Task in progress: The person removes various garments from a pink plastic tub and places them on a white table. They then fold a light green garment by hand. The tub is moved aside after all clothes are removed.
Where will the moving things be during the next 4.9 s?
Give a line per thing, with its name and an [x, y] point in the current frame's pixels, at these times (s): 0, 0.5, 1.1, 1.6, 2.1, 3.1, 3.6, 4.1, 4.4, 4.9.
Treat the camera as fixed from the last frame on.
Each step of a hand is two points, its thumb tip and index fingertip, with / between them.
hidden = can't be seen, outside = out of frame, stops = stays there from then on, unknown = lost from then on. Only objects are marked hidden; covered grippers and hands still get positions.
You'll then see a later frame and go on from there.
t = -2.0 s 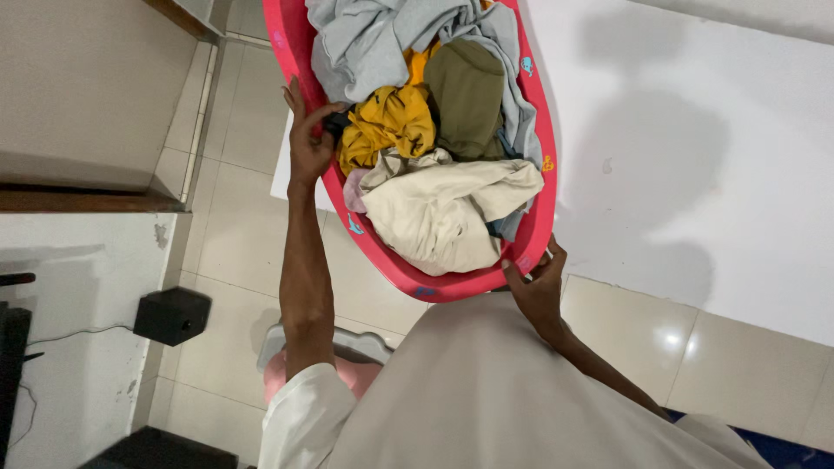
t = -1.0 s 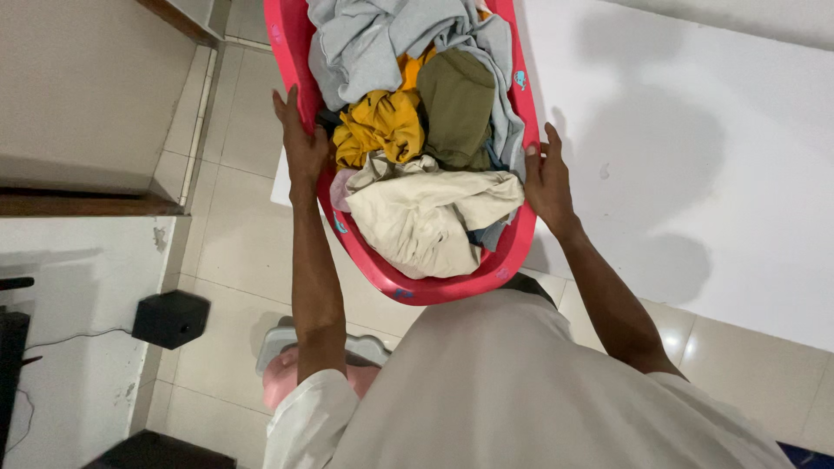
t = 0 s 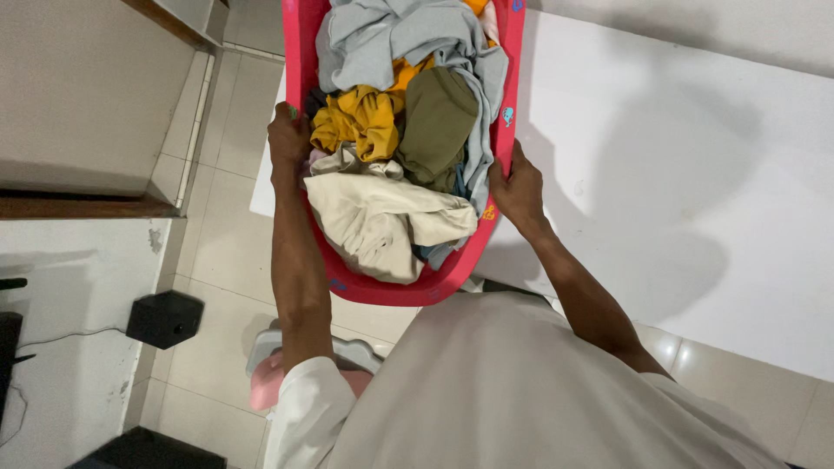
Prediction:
olive green and blue garment bundle: [437, 125] [437, 125] [437, 125] [414, 159] [435, 152] [538, 132] [612, 147] [673, 126] [761, 104] [794, 72]
left hand: [304, 114]/[289, 106] [303, 100]/[281, 82] [415, 190]/[360, 154] [416, 202]/[345, 166] [450, 218]/[387, 169] [450, 171]/[432, 115] [576, 179]/[571, 91] [623, 94]/[649, 34] [777, 49]/outside [731, 103]/[725, 38]
right hand: [496, 160]/[501, 135] [491, 165]/[516, 135] [429, 184]/[405, 141] [442, 159]/[433, 139] [450, 134]/[466, 115] [635, 97]/[629, 65] [751, 75]/[710, 62] [715, 119]/[728, 87] [713, 95]/[715, 69] [786, 62]/[789, 41]

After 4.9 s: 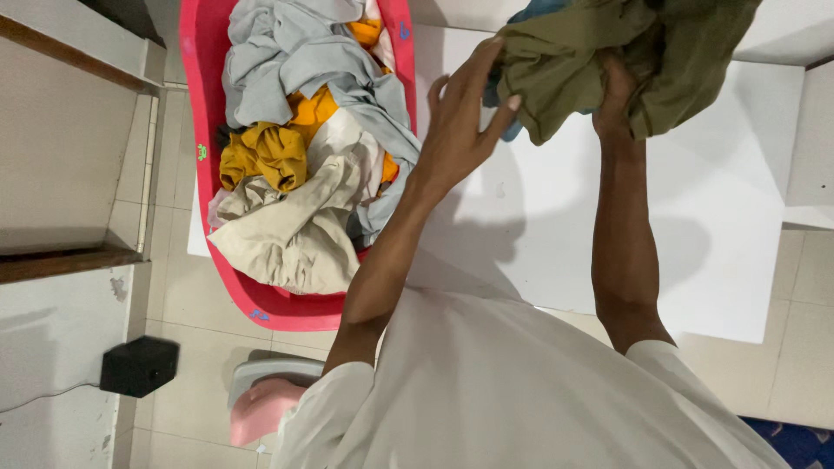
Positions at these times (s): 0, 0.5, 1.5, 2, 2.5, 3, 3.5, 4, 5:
olive green and blue garment bundle: [612, 59] [566, 41] [557, 55] [546, 61] [546, 58] [526, 56] stops
cream shorts: [287, 228] [287, 228] [287, 228] [287, 228] [287, 228] [287, 228] [321, 227] [332, 215] [486, 129]
left hand: [516, 102]/[492, 45] [503, 119]/[487, 76] [517, 107]/[539, 43] [514, 101]/[534, 46] [512, 104]/[517, 50] [399, 177]/[392, 151] [300, 263]/[266, 251] [333, 261]/[266, 252] [414, 171]/[401, 143]
right hand: [603, 50]/[608, 29] [567, 47]/[572, 37] [562, 99]/[592, 33] [535, 104]/[554, 58] [524, 111]/[558, 56] [431, 157]/[436, 116] [349, 256]/[293, 231] [349, 237]/[335, 215] [509, 150]/[487, 116]

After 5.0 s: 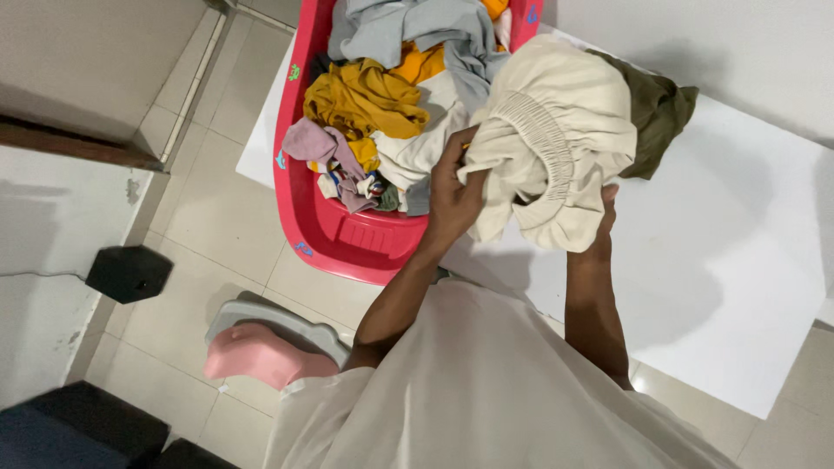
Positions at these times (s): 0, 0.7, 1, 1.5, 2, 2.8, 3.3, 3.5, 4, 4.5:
cream shorts: [554, 141] [650, 132] [628, 122] [625, 132] [598, 147] stops
mustard yellow garment: [362, 100] [362, 100] [362, 100] [362, 100] [362, 100] [353, 112] [399, 112] [426, 107] [473, 97] [598, 83]
left hand: [491, 160]/[488, 129] [581, 175]/[574, 136] [559, 183]/[550, 145] [539, 203]/[536, 163] [421, 176]/[416, 154] [409, 181]/[374, 152] [404, 158]/[339, 131] [409, 156]/[359, 110] [424, 164]/[378, 120] [375, 177]/[359, 116]
right hand: [599, 162]/[581, 125] [632, 146]/[673, 116] [611, 145]/[641, 135] [607, 156]/[683, 146] [478, 162]/[510, 102] [387, 134]/[377, 97] [447, 128]/[439, 111] [494, 123]/[491, 93] [567, 85]/[535, 51] [730, 79]/[723, 18]

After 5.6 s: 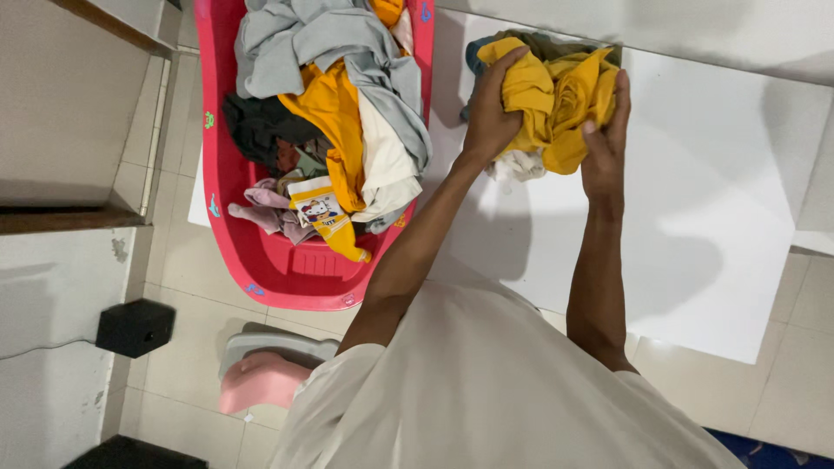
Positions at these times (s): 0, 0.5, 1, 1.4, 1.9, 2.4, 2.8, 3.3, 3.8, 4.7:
mustard yellow garment: [554, 102] [543, 97] [536, 104] [529, 110] [544, 121] stops
bunch of pink, yellow and white socks: [310, 215] [310, 215] [310, 215] [310, 215] [310, 215] [323, 219] [336, 209] [327, 194] [339, 201] [492, 184]
left hand: [526, 102]/[523, 47] [515, 136]/[511, 78] [500, 161]/[483, 113] [426, 186]/[403, 151] [297, 236]/[263, 216] [311, 211]/[292, 185] [336, 224]/[310, 182] [286, 211]/[274, 189] [334, 212]/[312, 182] [463, 185]/[473, 157]
right hand: [585, 123]/[620, 72] [524, 145]/[573, 88] [521, 152]/[577, 93] [484, 143]/[507, 100] [347, 257]/[319, 221] [340, 226]/[327, 209] [339, 206]/[336, 192] [364, 180]/[355, 173] [357, 215]/[346, 166] [486, 199]/[499, 172]

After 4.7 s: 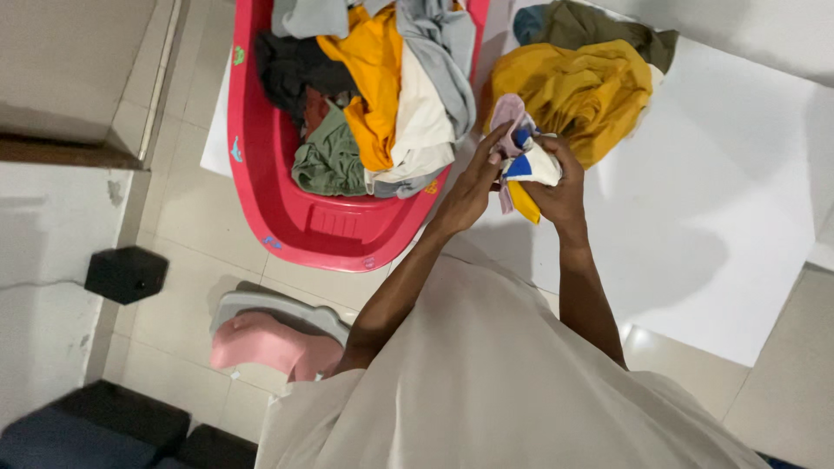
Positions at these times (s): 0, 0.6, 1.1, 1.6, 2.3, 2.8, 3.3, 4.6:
bunch of pink, yellow and white socks: [524, 156] [642, 175] [684, 157] [683, 148] [673, 141] [672, 143] [658, 135] [652, 141]
left hand: [495, 153]/[507, 126] [613, 191]/[619, 152] [652, 188]/[649, 154] [641, 180]/[652, 147] [617, 194]/[627, 155] [612, 195]/[628, 168] [602, 192]/[616, 158] [494, 205]/[485, 173]
right hand: [515, 172]/[532, 145] [634, 187]/[657, 165] [687, 170]/[709, 159] [672, 173]/[717, 153] [646, 171]/[698, 141] [648, 174]/[681, 163] [628, 171]/[652, 147] [538, 167]/[545, 141]

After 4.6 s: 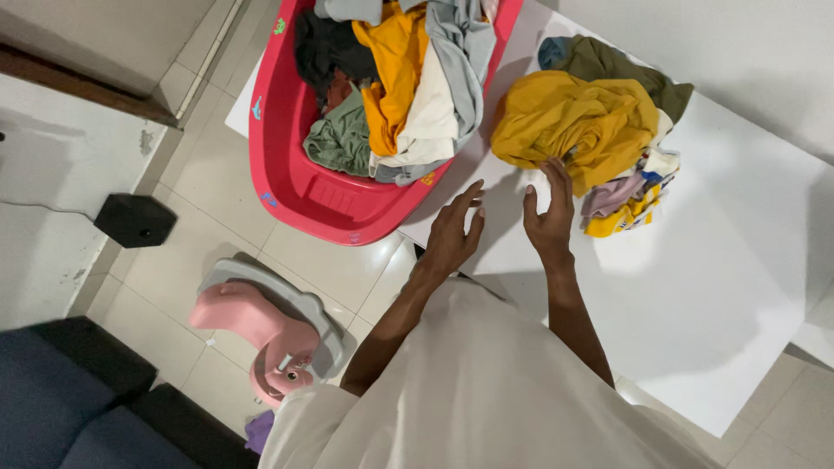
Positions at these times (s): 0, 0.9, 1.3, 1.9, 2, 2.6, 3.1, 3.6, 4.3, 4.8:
orange and white garment bundle: [400, 81] [400, 81] [436, 62] [433, 59] [431, 54] [422, 69] [436, 114] [499, 134] [610, 140] [614, 152]
light grey garment: [456, 36] [456, 36] [456, 36] [456, 36] [456, 36] outside [448, 3] outside [422, 3] outside
left hand: [482, 214]/[480, 182] [389, 159]/[385, 132] [385, 130]/[381, 100] [388, 111]/[377, 75] [393, 110]/[381, 68] [426, 90]/[399, 19] [409, 83]/[434, 40] [409, 50]/[438, 11] [389, 61]/[411, 6] [500, 177]/[534, 78]
right hand: [532, 189]/[542, 165] [412, 155]/[433, 77] [418, 134]/[422, 63] [434, 94]/[439, 68] [437, 89]/[441, 62] [435, 119]/[442, 102] [453, 173]/[473, 155] [564, 165]/[577, 164] [695, 166]/[703, 158] [677, 180]/[683, 163]

